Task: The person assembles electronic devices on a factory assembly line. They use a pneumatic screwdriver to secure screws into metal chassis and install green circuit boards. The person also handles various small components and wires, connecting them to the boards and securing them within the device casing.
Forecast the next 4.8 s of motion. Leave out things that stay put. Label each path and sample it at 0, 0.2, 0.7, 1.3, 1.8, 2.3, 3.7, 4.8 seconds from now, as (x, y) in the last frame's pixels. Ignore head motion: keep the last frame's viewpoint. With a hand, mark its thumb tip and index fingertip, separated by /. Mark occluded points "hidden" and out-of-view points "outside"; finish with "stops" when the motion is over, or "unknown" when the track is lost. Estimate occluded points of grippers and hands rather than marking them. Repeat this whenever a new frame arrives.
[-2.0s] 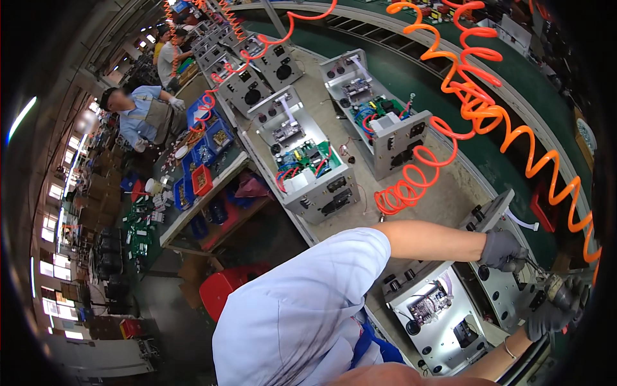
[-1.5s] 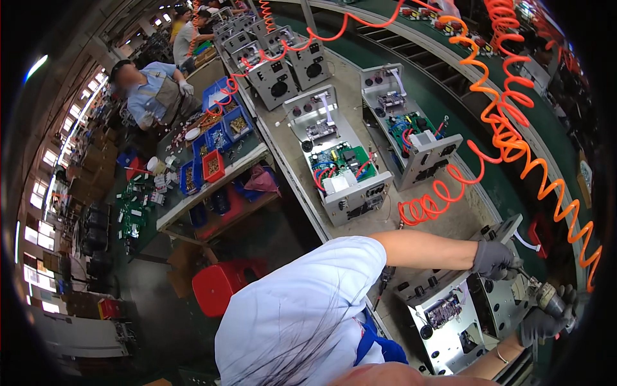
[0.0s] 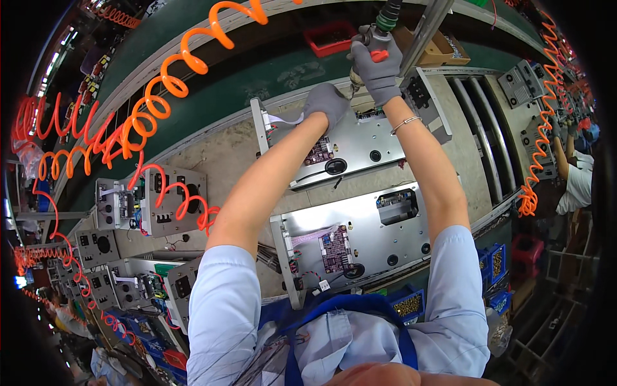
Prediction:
pistol-grip pneumatic screwdriver: (374, 48) (364, 49) (371, 48) (438, 83) (443, 100) (445, 94) (401, 49) (444, 74)
left hand: (345, 101)/(339, 97) (343, 101)/(341, 97) (352, 116)/(347, 115) (373, 100)/(380, 112) (381, 128)/(383, 130) (381, 123)/(384, 121) (361, 113)/(366, 108) (359, 107)/(367, 109)
right hand: (356, 43)/(362, 30) (344, 45)/(350, 36) (344, 39)/(344, 26) (464, 66)/(447, 42) (470, 88)/(457, 66) (452, 77)/(451, 63) (384, 42)/(392, 37) (442, 57)/(444, 38)

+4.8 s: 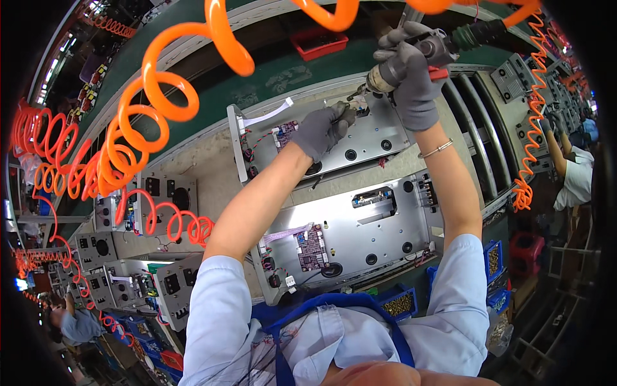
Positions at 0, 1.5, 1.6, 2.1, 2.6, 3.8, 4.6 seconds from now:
pistol-grip pneumatic screwdriver: (410, 64) (406, 71) (407, 74) (394, 69) (397, 75) outside (226, 382)
left hand: (337, 107)/(345, 108) (368, 121)/(363, 117) (360, 120)/(358, 116) (354, 155)/(363, 151) (373, 152)/(383, 160) (269, 342)/(277, 327) (224, 325)/(232, 317)
right hand: (405, 46)/(407, 26) (384, 68)/(390, 55) (383, 69)/(389, 56) (371, 67)/(378, 55) (376, 74)/(384, 54) (316, 339)/(316, 321) (263, 339)/(262, 325)

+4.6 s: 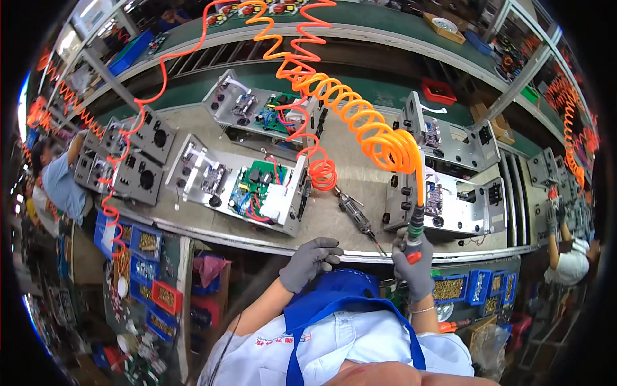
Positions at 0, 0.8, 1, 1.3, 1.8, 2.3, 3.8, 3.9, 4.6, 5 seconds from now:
pistol-grip pneumatic screwdriver: (412, 253) (406, 156) (424, 65) (384, 16) hidden hidden (374, 15) stops
left hand: (327, 248)/(335, 244) (380, 191)/(371, 192) (411, 84)/(403, 91) (392, 13)/(386, 15) (398, 76)/(402, 74) (354, 143)/(357, 144) (358, 298)/(361, 299) (367, 302)/(368, 302) (339, 302)/(343, 303) (332, 296)/(337, 297)
right hand: (395, 252)/(400, 236) (426, 163)/(424, 143) (470, 187)/(477, 164) (509, 227)/(521, 214) (488, 195)/(479, 192) (467, 166)/(465, 161) (373, 310)/(376, 303) (388, 314)/(391, 307) (438, 305)/(444, 302) (429, 309)/(434, 303)

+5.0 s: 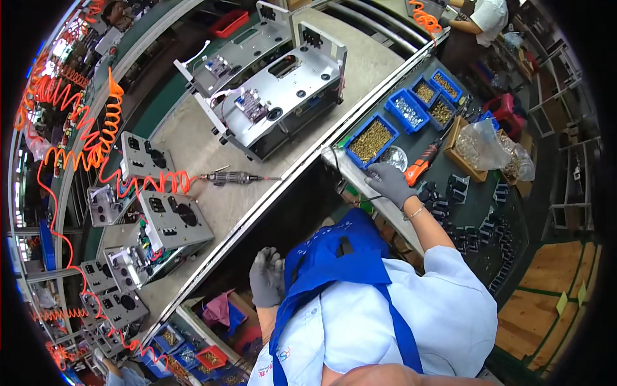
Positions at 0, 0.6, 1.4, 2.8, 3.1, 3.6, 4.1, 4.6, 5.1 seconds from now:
green circuit board with capacitors: (431, 194) (425, 193) (365, 167) (259, 34) (277, 61) (279, 64) stops
left hand: (258, 256)/(267, 251) (259, 238)/(267, 234) (368, 200)/(351, 175) (239, 130)/(208, 117) (241, 131)/(225, 109) (239, 133)/(228, 111) stops
right hand: (368, 181)/(370, 170) (412, 198)/(433, 182) (392, 157)/(361, 151) (279, 40)/(254, 22) (295, 63)/(269, 52) (300, 68)/(273, 58) (303, 74)/(273, 64) (305, 74)/(273, 64) (296, 64)/(262, 50)

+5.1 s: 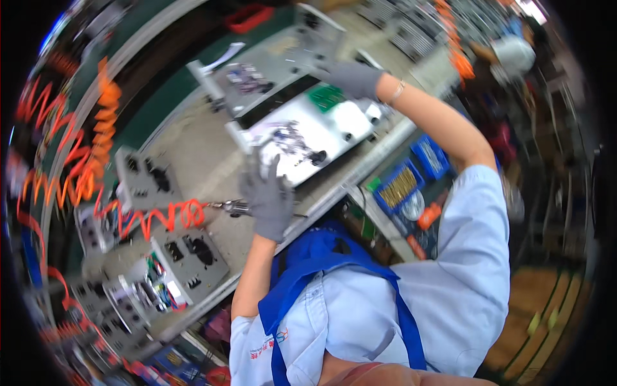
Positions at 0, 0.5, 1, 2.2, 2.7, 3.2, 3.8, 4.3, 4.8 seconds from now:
green circuit board with capacitors: hidden (465, 225) (475, 213) (283, 37) (284, 44) (287, 37) (261, 92) (261, 92) hidden
left hand: (284, 181)/(277, 155) (284, 177)/(274, 155) (293, 180)/(275, 151) (283, 47)/(271, 36) (284, 55)/(270, 45) (294, 46)/(282, 32) (377, 247)/(373, 228) (377, 282)/(374, 271) (325, 288)/(322, 281)
right hand: (346, 97)/(312, 71) (457, 224)/(471, 219) (463, 216)/(476, 205) (333, 122)/(343, 96) (333, 122)/(343, 96) (336, 122)/(341, 97) (376, 206)/(376, 187) (381, 287)/(383, 279) (352, 282)/(356, 272)

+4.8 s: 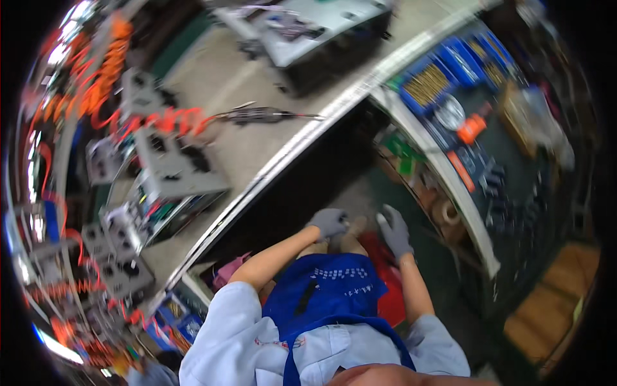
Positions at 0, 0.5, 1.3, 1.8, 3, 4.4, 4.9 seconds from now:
brown cardboard box: hidden hidden (383, 165) (379, 164) (364, 184) stops
left hand: (349, 224)/(346, 218) (361, 200)/(361, 182) (373, 147)/(370, 140) (368, 154)/(370, 155) (359, 178)/(352, 162) (391, 201)/(390, 202) (372, 200)/(369, 206)
right hand: (383, 217)/(389, 207) (364, 232)/(370, 225) (400, 181)/(403, 179) (404, 184)/(409, 185) (376, 190)/(389, 177) (389, 201)/(399, 198) (380, 201)/(389, 199)

